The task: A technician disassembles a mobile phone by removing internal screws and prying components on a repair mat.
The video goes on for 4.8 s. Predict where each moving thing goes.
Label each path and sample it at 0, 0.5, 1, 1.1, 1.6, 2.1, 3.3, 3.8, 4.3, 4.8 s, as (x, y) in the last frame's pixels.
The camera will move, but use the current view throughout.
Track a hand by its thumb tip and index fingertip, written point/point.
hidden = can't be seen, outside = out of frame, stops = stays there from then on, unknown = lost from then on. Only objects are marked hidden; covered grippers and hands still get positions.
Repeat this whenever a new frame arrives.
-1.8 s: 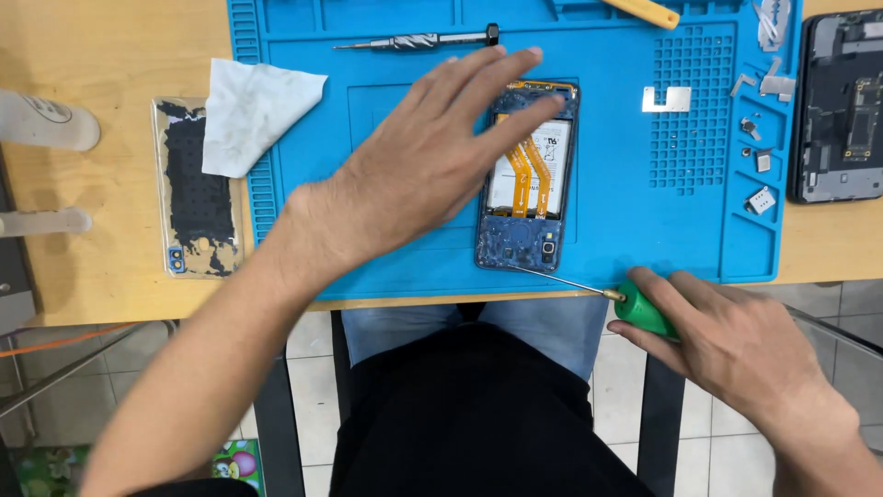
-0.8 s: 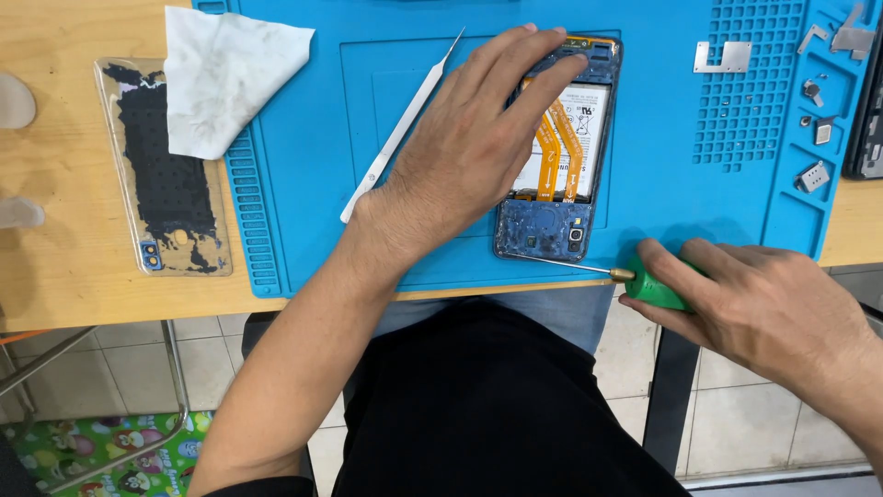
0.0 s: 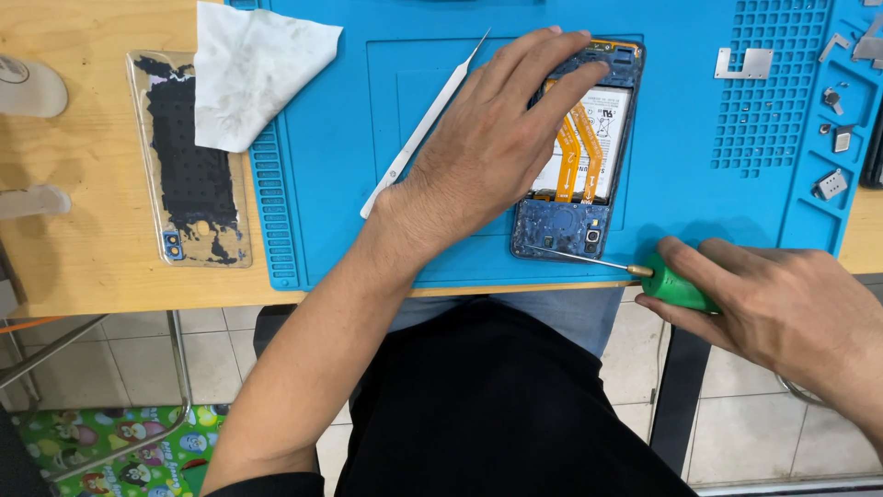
green rotary tool with metal rod: (679, 283) (686, 285) (682, 287) (681, 285) (678, 286) (669, 279) (670, 283) (674, 279) (691, 343) (603, 355)
left hand: (564, 123)/(598, 66) (559, 114)/(595, 68) (557, 116)/(597, 71) (561, 122)/(597, 72) (555, 118)/(596, 72) (559, 120)/(595, 72) (561, 119)/(594, 76) (564, 121)/(596, 76) (517, 262)/(524, 251) (497, 300)/(498, 292)
right hand: (653, 315)/(667, 250) (661, 318)/(680, 253) (662, 320)/(675, 257) (662, 319)/(675, 254) (657, 319)/(672, 259) (646, 313)/(665, 252) (645, 312)/(661, 252) (650, 312)/(665, 245) (653, 367)/(677, 308) (574, 377)/(578, 329)

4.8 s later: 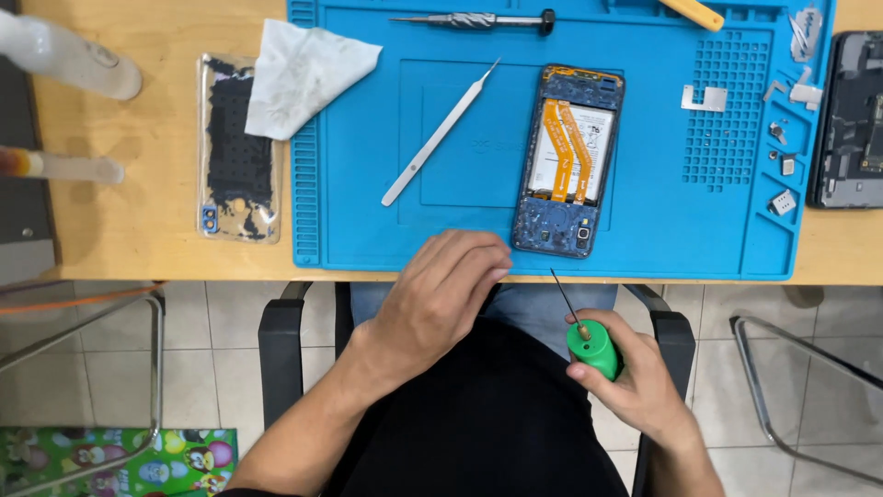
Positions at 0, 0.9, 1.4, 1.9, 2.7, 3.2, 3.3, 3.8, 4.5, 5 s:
green rotary tool with metal rod: (593, 348) (494, 393) (493, 357) (537, 450) (537, 458) (524, 441) (512, 442) (538, 423) (553, 416) (547, 417)
silver tweezers: (439, 135) (439, 135) (439, 135) (470, 82) (471, 424) (410, 440) (387, 434) (330, 450) (447, 441) (438, 445)
left hand: (504, 268)/(505, 262) (296, 257)/(265, 230) (264, 312)/(261, 318) (467, 89)/(451, 86) (459, 445)/(473, 425) (400, 480)/(394, 451) (377, 476)/(365, 452) outside (436, 472)/(441, 441) (430, 476)/(435, 447)
right hand: (567, 367)/(571, 325) (475, 399)/(475, 351) (464, 382)/(470, 333) (518, 474)/(511, 400) (526, 487)/(508, 407) (495, 470)/(497, 406) (483, 471)/(488, 406) (507, 446)/(514, 390) (521, 432)/(537, 382) (515, 432)/(531, 383)

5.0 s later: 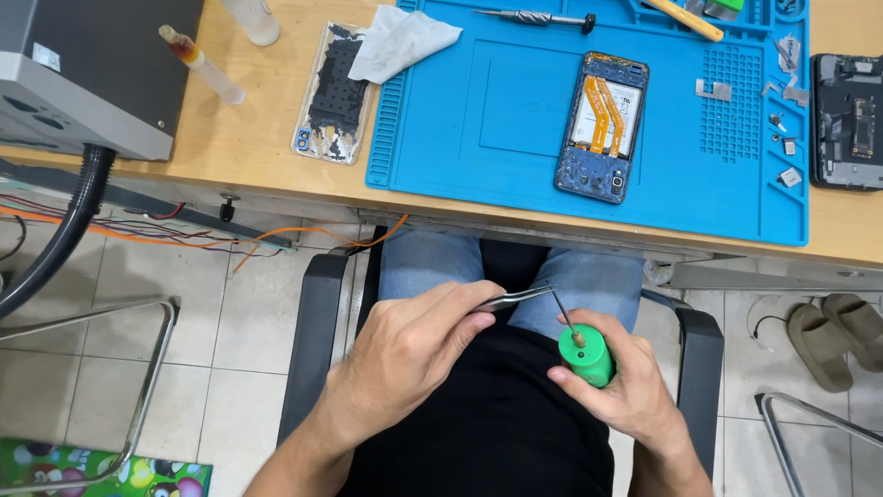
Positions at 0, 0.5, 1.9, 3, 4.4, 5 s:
green rotary tool with metal rod: (585, 355) (589, 353) (590, 303) (564, 307) (542, 311) (530, 316)
silver tweezers: (495, 301) (494, 299) (440, 160) (466, 146) (428, 135) (428, 135)
left hand: (488, 317)/(495, 292) (487, 316)/(493, 288) (482, 159)/(492, 145) (463, 147)/(464, 141) (499, 122)/(491, 123) (491, 116)/(503, 123)
right hand: (551, 373)/(569, 321) (556, 369)/(573, 319) (562, 313)/(574, 278) (541, 318)/(549, 283) (520, 323)/(524, 288) (510, 330)/(513, 297)

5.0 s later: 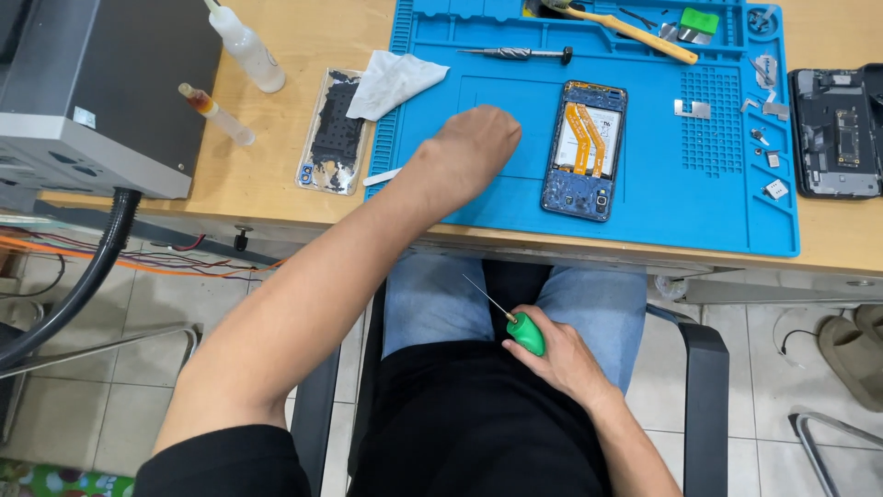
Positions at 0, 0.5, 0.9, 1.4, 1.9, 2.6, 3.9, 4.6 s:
opened blue smartphone: (584, 150) (584, 150) (584, 150) (584, 150) (584, 150) (582, 138) (532, 159) (509, 164)
green rotary tool with metal rod: (526, 333) (533, 329) (520, 324) (506, 326) (572, 317) (725, 310) (706, 239) (654, 231)
left hand: (480, 142)/(492, 149) (425, 198)/(406, 218) (326, 339)/(319, 340) (317, 244)/(316, 228) (342, 223)/(325, 219) (548, 176)/(618, 107) (544, 204)/(542, 123) (522, 203)/(511, 136)
right hand: (506, 347)/(508, 315) (512, 337)/(521, 314) (501, 335)/(510, 314) (490, 332)/(501, 308) (549, 328)/(551, 296) (688, 322)/(708, 283) (675, 262)/(696, 219) (632, 256)/(649, 212)

